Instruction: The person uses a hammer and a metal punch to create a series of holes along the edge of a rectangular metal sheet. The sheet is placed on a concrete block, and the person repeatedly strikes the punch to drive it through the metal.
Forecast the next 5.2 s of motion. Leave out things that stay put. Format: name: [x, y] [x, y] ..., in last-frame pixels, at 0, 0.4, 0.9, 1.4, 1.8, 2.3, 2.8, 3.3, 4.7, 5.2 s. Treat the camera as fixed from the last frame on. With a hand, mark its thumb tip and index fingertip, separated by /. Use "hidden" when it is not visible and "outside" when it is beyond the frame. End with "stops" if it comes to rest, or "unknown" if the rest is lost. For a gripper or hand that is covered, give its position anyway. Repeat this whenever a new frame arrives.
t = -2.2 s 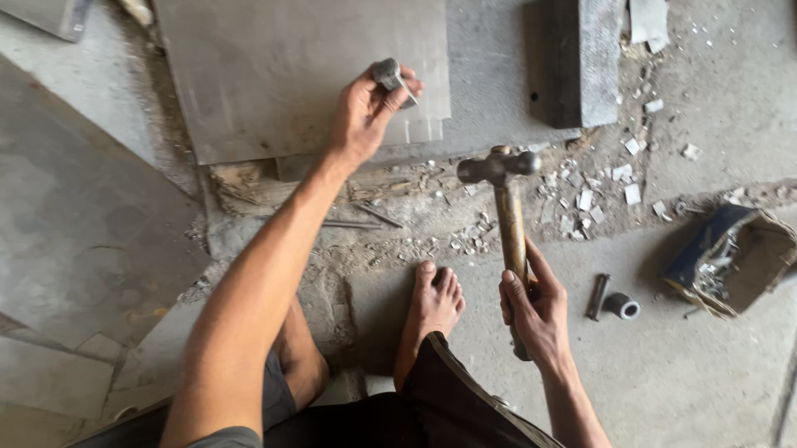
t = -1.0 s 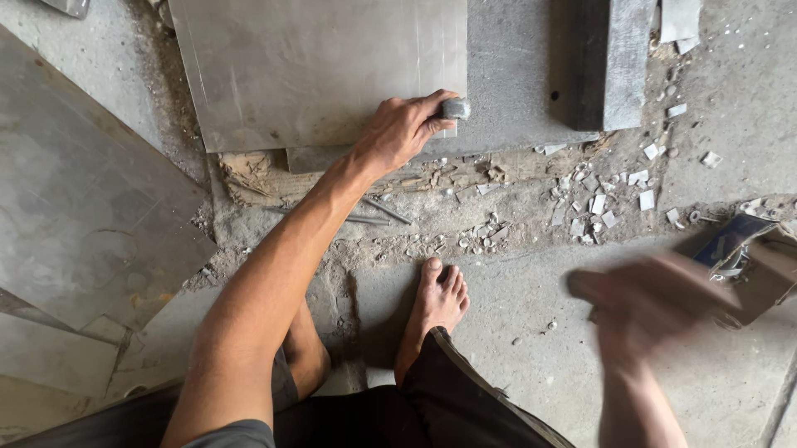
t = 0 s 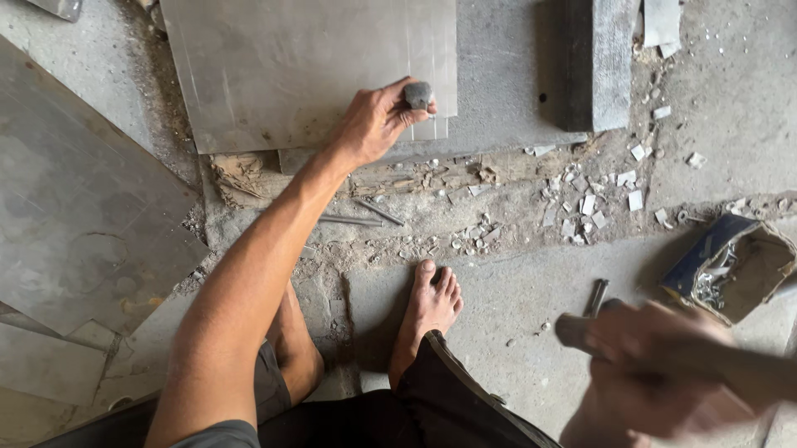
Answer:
ball-peen hammer with wooden handle: [710, 361] [498, 176] [700, 197] [548, 150] [497, 169] [490, 273] [490, 273] [490, 273] [481, 163] [471, 165]
short flat steel chisel: [417, 97] [412, 110] [423, 98] [429, 99] [421, 87] [375, 201] stops
small square metal offcut: hidden hidden hidden hidden hidden [428, 135] [424, 111] hidden [567, 158] [567, 158]
left hand: [424, 112]/[430, 99] [428, 118]/[427, 99] [431, 114]/[435, 97] [433, 110]/[437, 94] [429, 94]/[433, 81] [372, 121]/[416, 72] [368, 132]/[418, 67] [380, 149]/[418, 62] stops
right hand: [642, 314]/[653, 290] [509, 252]/[518, 214] [616, 276]/[631, 252] [545, 238]/[570, 192] [497, 236]/[510, 201] [476, 214]/[484, 197] [427, 107]/[425, 108] [513, 230]/[527, 220] [479, 198]/[502, 163] [470, 201]/[492, 161]

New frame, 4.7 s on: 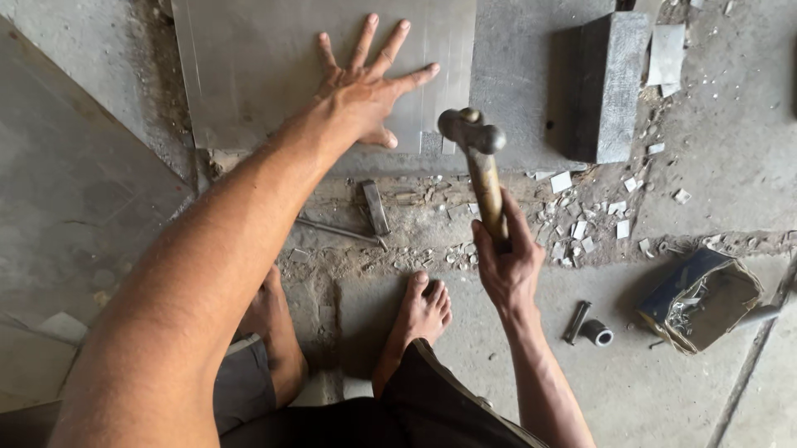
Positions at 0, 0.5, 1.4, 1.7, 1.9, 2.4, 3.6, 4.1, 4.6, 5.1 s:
ball-peen hammer with wooden handle: [484, 184] [474, 185] [480, 188] [487, 180] [480, 189] [493, 234] [686, 316] [547, 251] [501, 305] [501, 305]
rectangular metal sheet with notched corners: [324, 60] [324, 60] [324, 60] [324, 60] [324, 60] [331, 31] [438, 17] outside [434, 13] [474, 13]
long rectangular steel block: [614, 87] [614, 87] [614, 87] [614, 87] [614, 87] [614, 87] [614, 87] [614, 87] [616, 104] [665, 153]
left hand: [388, 160]/[433, 75] [389, 163]/[433, 74] [392, 158]/[434, 72] [391, 161]/[433, 74] [391, 159]/[433, 73] [449, 126]/outside [350, 96]/outside [380, 133]/[335, 11] [369, 128]/[338, 3] [370, 141]/[379, 10]
right hand: [480, 219]/[506, 187] [471, 221]/[496, 184] [476, 226]/[502, 186] [482, 223]/[509, 190] [479, 234]/[504, 200] [479, 261]/[509, 232] [602, 333]/[623, 306] [511, 270]/[523, 282] [569, 157]/[631, 145] [617, 196]/[664, 196]

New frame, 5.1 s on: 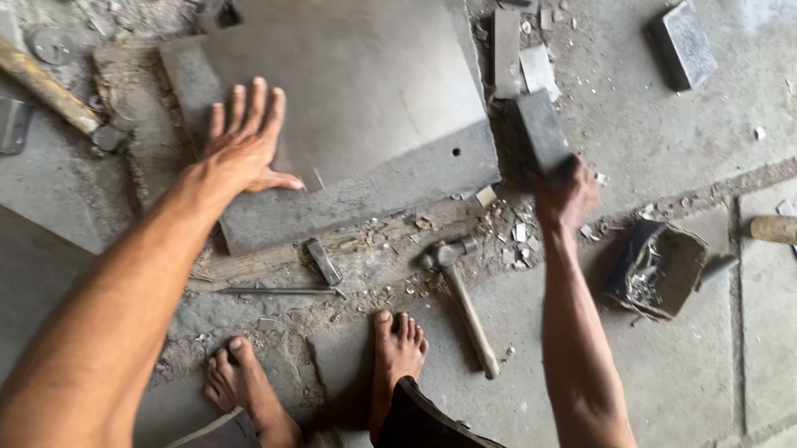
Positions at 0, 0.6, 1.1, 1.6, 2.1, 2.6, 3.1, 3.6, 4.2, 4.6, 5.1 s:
ball-peen hammer with wooden handle: [464, 301] [459, 285] [427, 300] [433, 299] [435, 294] [573, 286] [428, 239] [477, 229] [412, 243] [451, 306] [458, 288]
short flat steel chisel: [323, 261] [309, 212] [294, 159] [314, 146] [317, 149] [329, 162] [309, 146] [322, 150] [319, 153] [350, 237] [380, 247]
rectangular metal sheet with notched corners: [342, 75] [375, 89] stops
left hand: [301, 194]/[276, 91] [340, 263]/[324, 264] [295, 164]/[310, 158] [329, 157]/[331, 145] [331, 163]/[335, 153] [338, 170]/[338, 154] [329, 154]/[331, 143] [336, 159]/[339, 151] [335, 152]/[338, 149] [353, 187]/[356, 186] [372, 240]/[371, 236]
right hand: [529, 180]/[565, 168] [451, 293]/[472, 286] [443, 301]/[421, 305] [446, 319]/[422, 314] [437, 321]/[425, 317] [461, 253]/[464, 240] [432, 285]/[432, 278] [475, 279]/[470, 270] [428, 284]/[430, 274] [443, 332]/[444, 338] [440, 324]/[447, 316]

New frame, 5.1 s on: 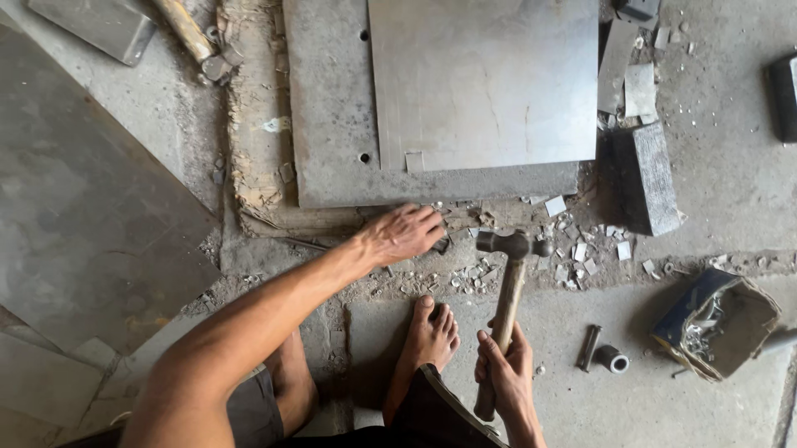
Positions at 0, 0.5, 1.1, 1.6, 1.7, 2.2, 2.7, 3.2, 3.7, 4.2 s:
ball-peen hammer with wooden handle: [508, 301] [520, 289] [693, 373] [499, 211] [513, 221] [557, 199] [492, 243] [460, 190] [454, 178] [434, 171]
short flat steel chisel: [436, 240] [403, 115] [412, 122] [401, 118] [401, 125] [408, 128] [411, 152] [445, 230] stops
left hand: [427, 231]/[427, 226] [409, 126]/[413, 114] [416, 137]/[417, 124] [416, 133]/[416, 122] [414, 135]/[414, 128] [413, 141]/[412, 130] [425, 169]/[427, 166] [388, 129]/[404, 77] [389, 124]/[405, 72] [387, 122]/[404, 71]
right hand: [479, 332]/[486, 326] [490, 327]/[498, 315] [662, 347]/[640, 328] [496, 267]/[506, 258] [500, 275]/[510, 269] [525, 264]/[535, 255] [482, 288]/[487, 281] [467, 239]/[485, 213] [461, 216]/[479, 195] [445, 214]/[461, 189]

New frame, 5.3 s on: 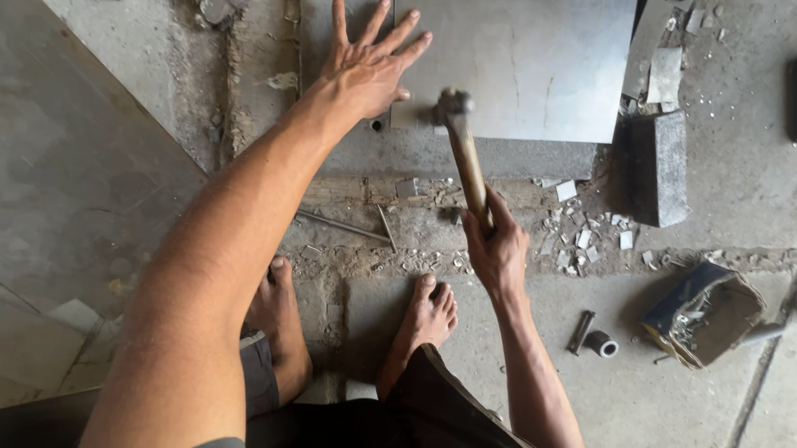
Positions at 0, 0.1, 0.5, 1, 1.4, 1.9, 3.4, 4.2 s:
ball-peen hammer with wooden handle: [468, 168] [462, 160] [466, 189] [481, 207] [473, 192] [500, 266] [564, 245] [474, 191]
rectangular metal sheet with notched corners: [508, 56] [508, 56] [508, 56] [508, 56] [511, 50] [462, 59] stops
long pointed steel punch: [340, 225] [340, 225] [339, 234] [373, 48] [376, 38] [298, 46] [364, 95] hidden
left hand: [397, 92]/[423, 35] [393, 90]/[418, 42] [360, 241]/[359, 223] [404, 76]/[371, 43] [404, 86]/[364, 21] [347, 79]/[297, 34] [375, 100]/[382, 109] [391, 132]/[409, 121]
right hand: [467, 212]/[488, 188] [466, 208]/[486, 182] [465, 235]/[481, 213] [479, 254]/[499, 229] [470, 238]/[491, 215] [488, 300]/[490, 280] [541, 298]/[538, 294] [504, 269]/[522, 220]

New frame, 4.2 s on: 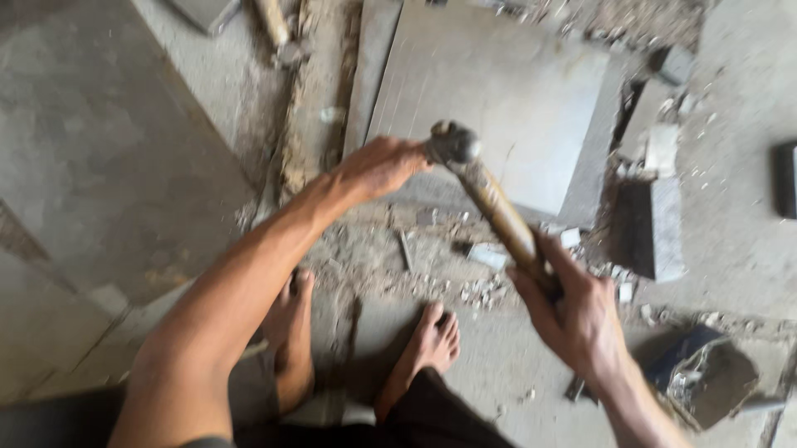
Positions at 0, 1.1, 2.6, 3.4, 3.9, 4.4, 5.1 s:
ball-peen hammer with wooden handle: [498, 212] [451, 201] [485, 276] [500, 289] [509, 298] stops
rectangular metal sheet with notched corners: [488, 106] [488, 106] [488, 106] [466, 124] [458, 74] [452, 75] [448, 75]
long pointed steel punch: hidden [375, 106] [400, 146] [314, 126] [324, 126] [324, 132] [326, 113]
left hand: [427, 162]/[443, 153] [387, 107]/[383, 100] [409, 144]/[405, 147] [341, 136]/[331, 125] [354, 132]/[345, 130] [351, 138]/[343, 137] [324, 105]/[328, 95]
right hand: [521, 281]/[538, 241] [460, 243]/[473, 217] [482, 322]/[501, 300] [491, 251]/[519, 226] [511, 181]/[539, 153] [504, 181]/[538, 152] [511, 240]/[531, 223]

